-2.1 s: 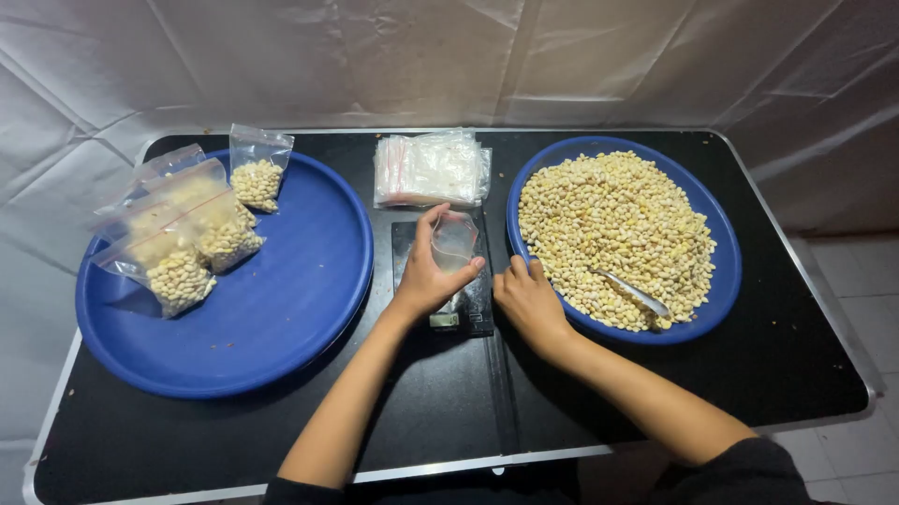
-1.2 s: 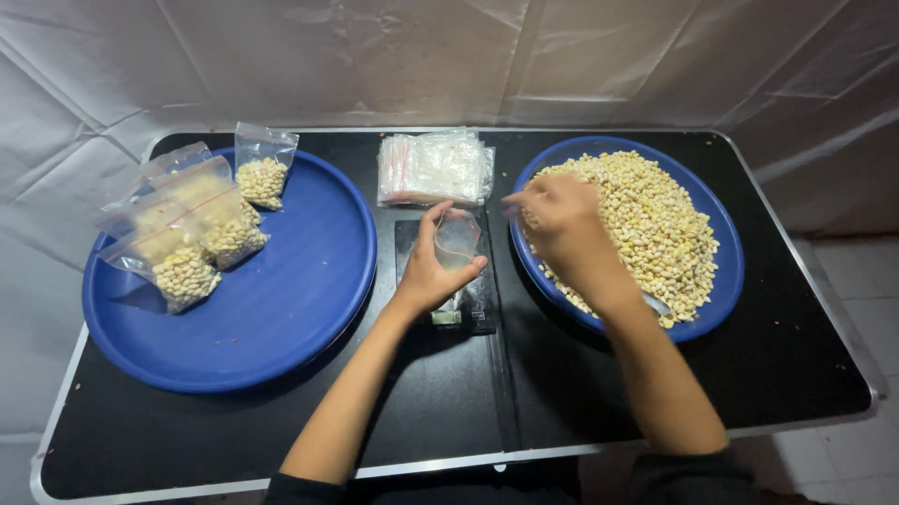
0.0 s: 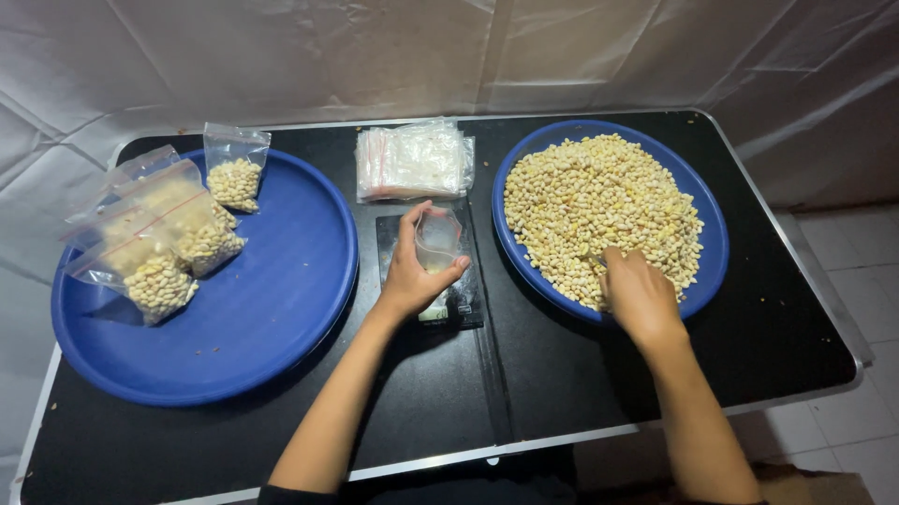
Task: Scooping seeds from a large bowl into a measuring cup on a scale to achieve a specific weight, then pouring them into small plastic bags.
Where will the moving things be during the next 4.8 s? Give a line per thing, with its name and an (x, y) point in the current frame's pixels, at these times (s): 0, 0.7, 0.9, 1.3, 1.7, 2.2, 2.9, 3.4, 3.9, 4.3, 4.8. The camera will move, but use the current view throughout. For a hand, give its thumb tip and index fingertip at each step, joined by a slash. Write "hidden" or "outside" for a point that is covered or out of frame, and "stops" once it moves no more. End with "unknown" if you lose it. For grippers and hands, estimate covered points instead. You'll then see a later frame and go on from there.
metal spoon: (601, 265) (600, 243) (602, 239) (596, 232) (503, 234) (463, 231) (584, 280) (590, 228) (608, 229) (606, 226) (600, 229)
right hand: (605, 281)/(611, 269) (610, 252)/(611, 249) (615, 246)/(616, 242) (605, 238)/(607, 234) (514, 239)/(515, 230) (502, 241)/(492, 228) (604, 276)/(603, 277) (596, 237)/(596, 234) (619, 238)/(621, 234) (620, 238)/(621, 231) (614, 243)/(616, 237)

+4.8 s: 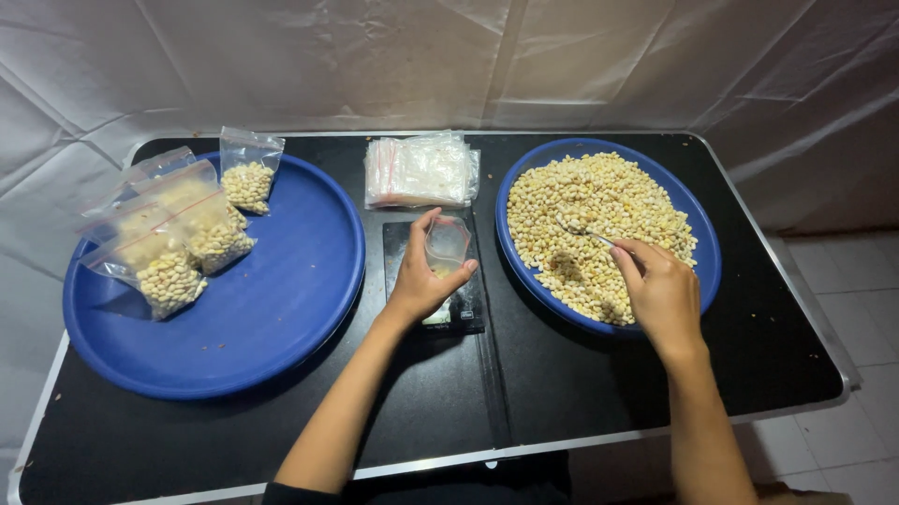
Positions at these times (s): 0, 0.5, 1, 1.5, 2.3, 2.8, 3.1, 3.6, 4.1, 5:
metal spoon: (600, 237) (556, 237) (463, 247) (608, 262) (599, 295) (599, 295) (597, 290) (594, 283) (687, 241) (655, 262)
single pale seed: hidden (490, 291) (490, 291) (490, 291) (468, 251) (454, 227) hidden hidden hidden hidden
right hand: (613, 252)/(614, 246) (576, 250)/(570, 241) (489, 261)/(482, 260) (625, 267)/(630, 269) (500, 299)/(499, 297) (468, 233)/(460, 227) (515, 222)/(512, 215) (603, 301)/(616, 310) (712, 251)/(712, 248) (682, 269)/(685, 278)

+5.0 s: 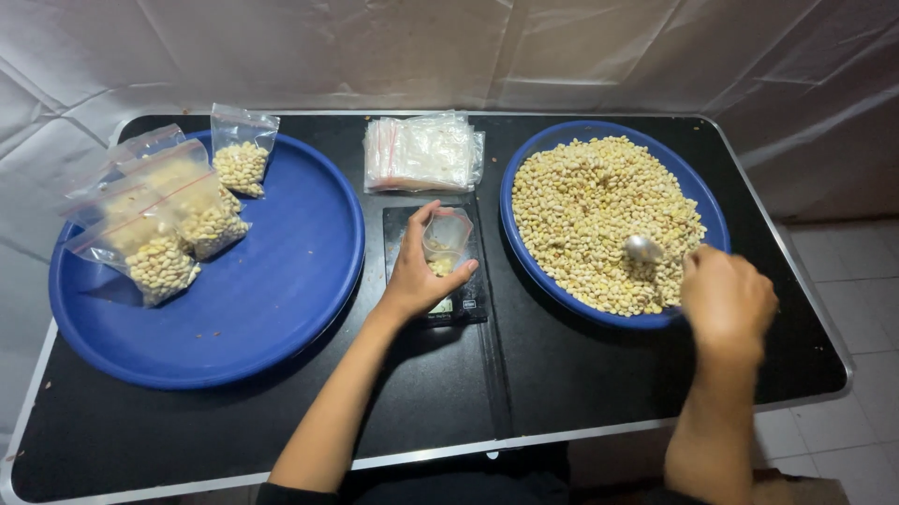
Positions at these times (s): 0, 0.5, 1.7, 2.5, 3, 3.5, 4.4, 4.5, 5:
metal spoon: (664, 254) (624, 240) (631, 228) (509, 219) (469, 255) (607, 281) (607, 250) (609, 251) (618, 249)
left hand: (473, 264)/(439, 205) (477, 269)/(439, 205) (476, 267)/(438, 207) (476, 269)/(438, 205) (472, 266)/(435, 200) (447, 256)/(431, 202) (473, 273)/(434, 201) (473, 268)/(434, 204) (469, 262)/(433, 204)
right hand: (692, 261)/(695, 271) (625, 231)/(624, 231) (691, 220)/(654, 229) (564, 187)/(528, 216) (479, 277)/(472, 272) (642, 254)/(625, 275) (658, 252)/(623, 252) (661, 254)/(626, 255) (677, 254)/(639, 255)

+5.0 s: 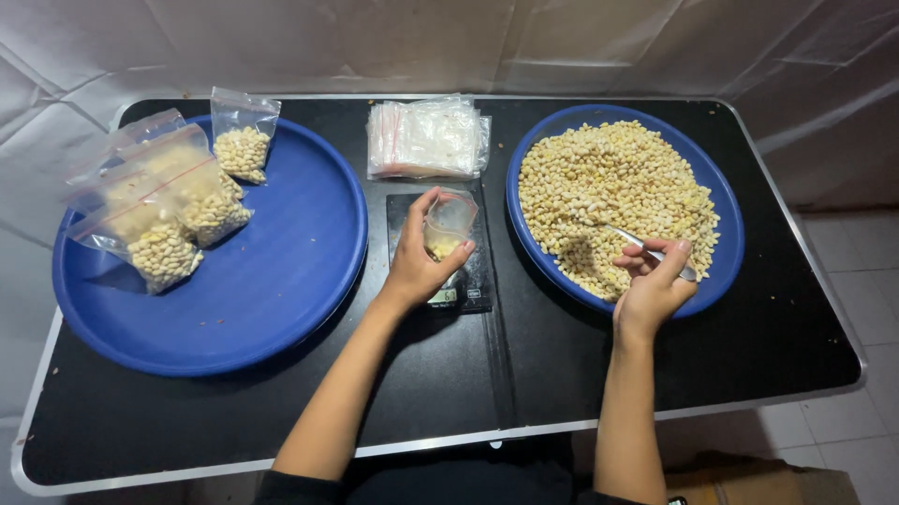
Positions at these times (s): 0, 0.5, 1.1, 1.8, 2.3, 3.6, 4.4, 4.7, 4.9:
metal spoon: (627, 237) (608, 220) (488, 227) (591, 266) (571, 234) (624, 215) (503, 215) (490, 218) (485, 218)
left hand: (472, 249)/(436, 190) (474, 251)/(437, 191) (472, 253)/(438, 191) (455, 244)/(432, 188) (440, 237)/(427, 186) (474, 259)/(430, 189) (419, 239)/(407, 181) stops
right hand: (687, 243)/(648, 244) (674, 219)/(630, 223) (513, 232)/(495, 241) (627, 232)/(612, 261) (601, 211)/(584, 225) (692, 212)/(639, 219) (553, 194)/(516, 218) (523, 205)/(497, 229) (519, 213)/(491, 231)

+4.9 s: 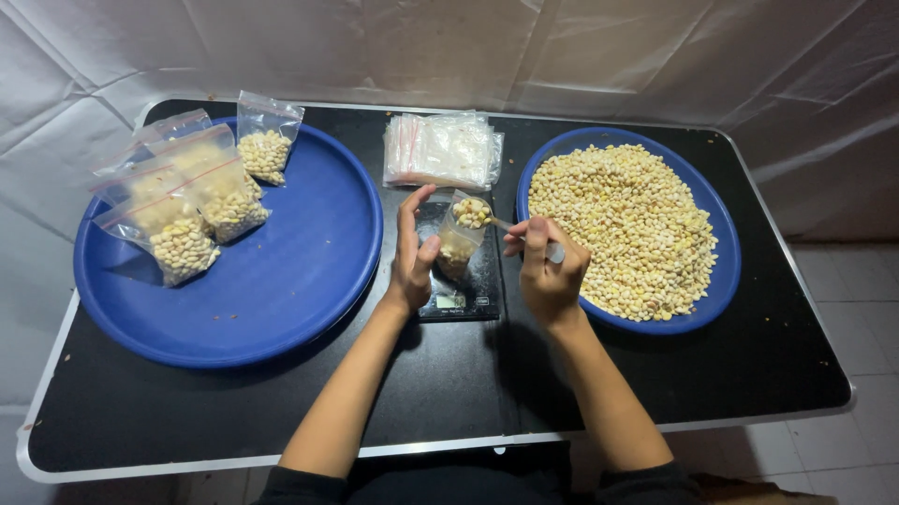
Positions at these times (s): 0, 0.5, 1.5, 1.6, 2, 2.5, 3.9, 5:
metal spoon: (504, 224) (510, 226) (600, 273) (587, 268) (605, 253) (624, 256) (618, 250) (506, 223)
right hand: (537, 220)/(508, 237) (545, 223)/(516, 241) (640, 249)/(614, 270) (625, 245)/(602, 262) (651, 246)/(618, 252) (670, 251)/(633, 258) (672, 247)/(629, 254) (534, 225)/(509, 239)

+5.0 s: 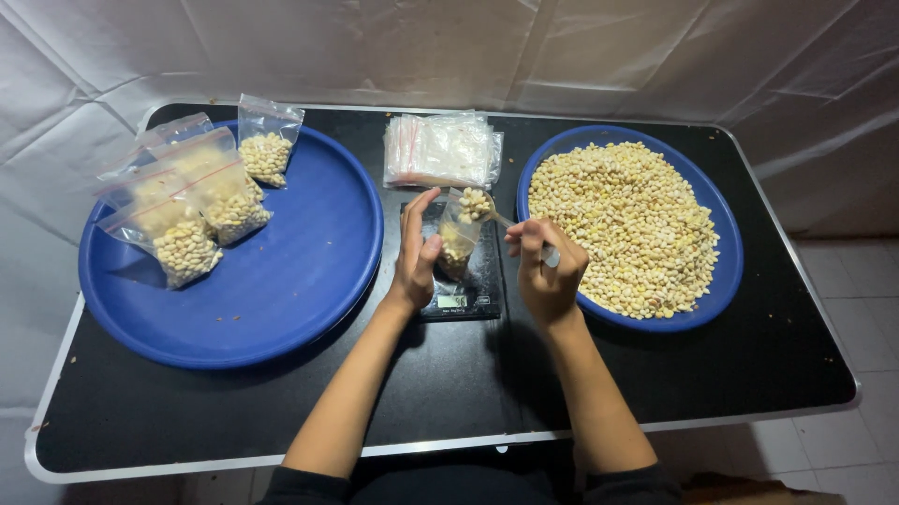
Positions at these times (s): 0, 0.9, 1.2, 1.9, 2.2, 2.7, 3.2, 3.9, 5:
metal spoon: (504, 222) (517, 220) (517, 220) (538, 216) (660, 227) (577, 226) (482, 232) (500, 220) (568, 213)
right hand: (533, 223)/(508, 238) (557, 212)/(522, 233) (556, 213)/(523, 233) (580, 211)/(544, 228) (686, 217)/(657, 234) (624, 222)/(582, 236) (476, 224)/(484, 242) (542, 198)/(514, 225) (627, 202)/(585, 218)

